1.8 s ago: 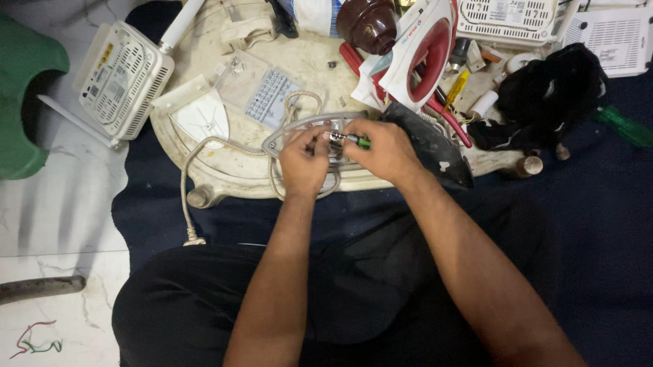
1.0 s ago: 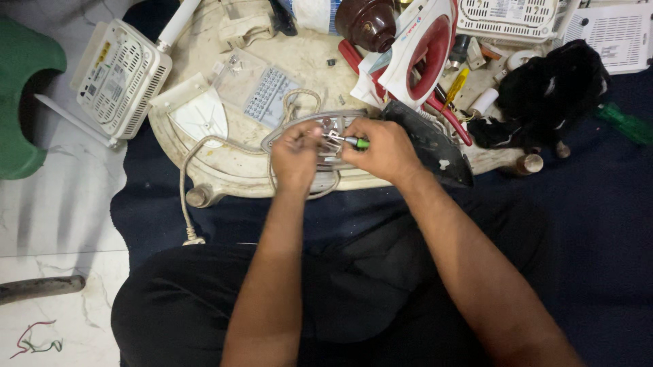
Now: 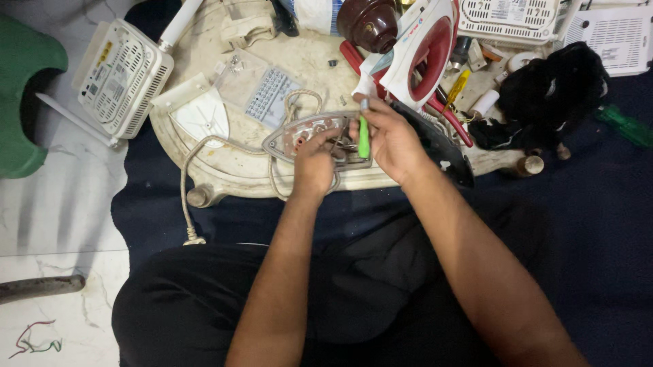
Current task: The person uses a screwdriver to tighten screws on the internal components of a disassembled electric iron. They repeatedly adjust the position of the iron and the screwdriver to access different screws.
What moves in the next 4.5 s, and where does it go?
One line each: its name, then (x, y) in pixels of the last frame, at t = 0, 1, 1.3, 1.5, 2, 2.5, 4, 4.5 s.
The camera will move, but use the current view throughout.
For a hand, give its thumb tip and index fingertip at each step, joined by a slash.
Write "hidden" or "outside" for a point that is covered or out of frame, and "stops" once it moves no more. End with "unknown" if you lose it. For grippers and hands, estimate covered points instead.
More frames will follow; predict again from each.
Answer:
green-handled screwdriver: (363, 135) (342, 115) (342, 114) (343, 115) (349, 130) (358, 114) (382, 108) (354, 117)
left hand: (328, 152)/(342, 131) (326, 142)/(333, 142) (322, 140)/(329, 137) (322, 140)/(328, 138) (325, 144)/(328, 142) (331, 130)/(343, 130) (335, 146)/(332, 128) (331, 145)/(332, 129)
right hand: (366, 111)/(355, 97) (356, 117)/(352, 114) (356, 118)/(354, 116) (353, 121)/(352, 115) (351, 144)/(347, 130) (359, 118)/(357, 134) (373, 112)/(382, 116) (347, 125)/(348, 107)

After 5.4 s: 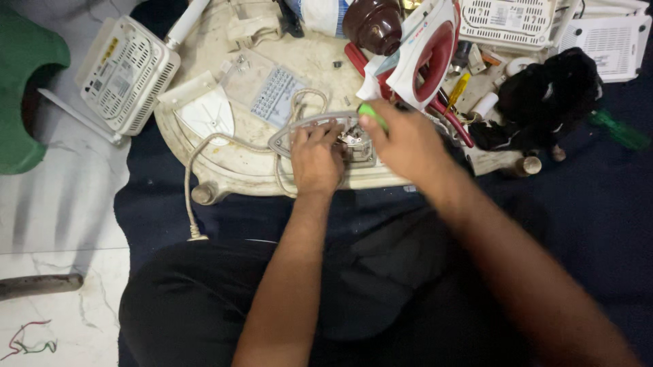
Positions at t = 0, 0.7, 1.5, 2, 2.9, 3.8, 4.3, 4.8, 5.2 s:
green-handled screwdriver: (370, 113) (355, 137) (374, 104) (347, 102) (327, 93) (340, 112) (339, 112) (349, 106) (339, 119)
left hand: (336, 146)/(340, 126) (338, 146)/(341, 126) (348, 144)/(340, 126) (350, 146)/(340, 129) (341, 148)/(339, 129) (326, 123)/(328, 106) (317, 124)/(315, 101) (315, 135)/(317, 114) (348, 129)/(339, 119)
right hand: (359, 119)/(364, 104) (349, 144)/(353, 127) (364, 107)/(367, 95) (341, 112)/(362, 109) (348, 123)/(313, 117) (351, 124)/(325, 134) (340, 131)/(333, 87) (350, 113)/(339, 92) (345, 115)/(331, 106)

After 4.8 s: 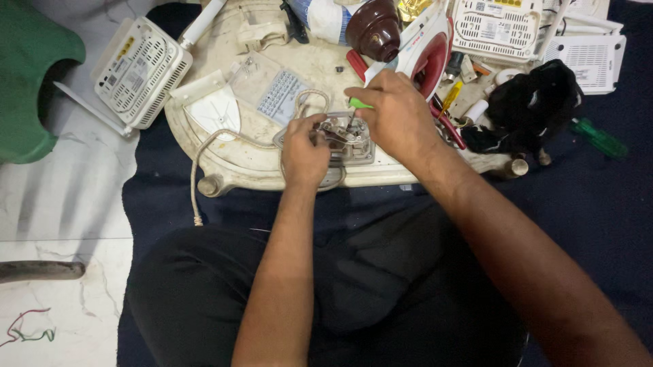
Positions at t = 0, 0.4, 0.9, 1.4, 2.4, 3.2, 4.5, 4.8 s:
green-handled screwdriver: (357, 105) (348, 116) (354, 114) (371, 109) (387, 109) (353, 102) (355, 102) (346, 108)
left hand: (320, 135)/(323, 115) (353, 129)/(344, 119) (344, 133)/(343, 113) (332, 142)/(338, 123) (332, 141)/(335, 122) (328, 142)/(328, 130) stops
right hand: (357, 111)/(348, 92) (353, 113)/(341, 104) (363, 116)/(338, 106) (363, 109)/(360, 94) (381, 106)/(388, 134) (357, 110)/(357, 96) (366, 123)/(357, 82) (362, 120)/(338, 99)

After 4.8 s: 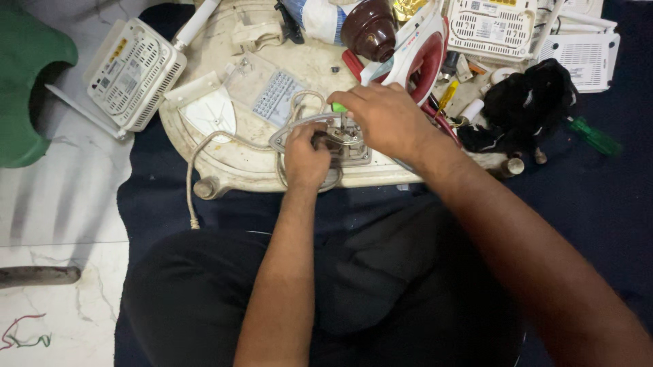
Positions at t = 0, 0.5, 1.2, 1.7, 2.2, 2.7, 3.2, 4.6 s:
green-handled screwdriver: (340, 108) (359, 120) (418, 121) (419, 114) (400, 129) (399, 138) (425, 119) (317, 112)
black plastic iron cover: (410, 158) (414, 151) (418, 142) (418, 132) (409, 135) (416, 112) (417, 137) (448, 139)
left hand: (321, 141)/(323, 129) (327, 147)/(325, 123) (354, 148)/(353, 130) (354, 147)/(352, 131) (356, 153)/(350, 132) (354, 153)/(350, 133) (368, 140)/(364, 109) (313, 124)/(309, 126)
right hand: (356, 119)/(332, 98) (345, 132)/(354, 119) (400, 117)/(403, 110) (403, 108)/(407, 102) (386, 131)/(390, 119) (383, 135)/(397, 136) (403, 111)/(408, 119) (382, 128)/(384, 124)

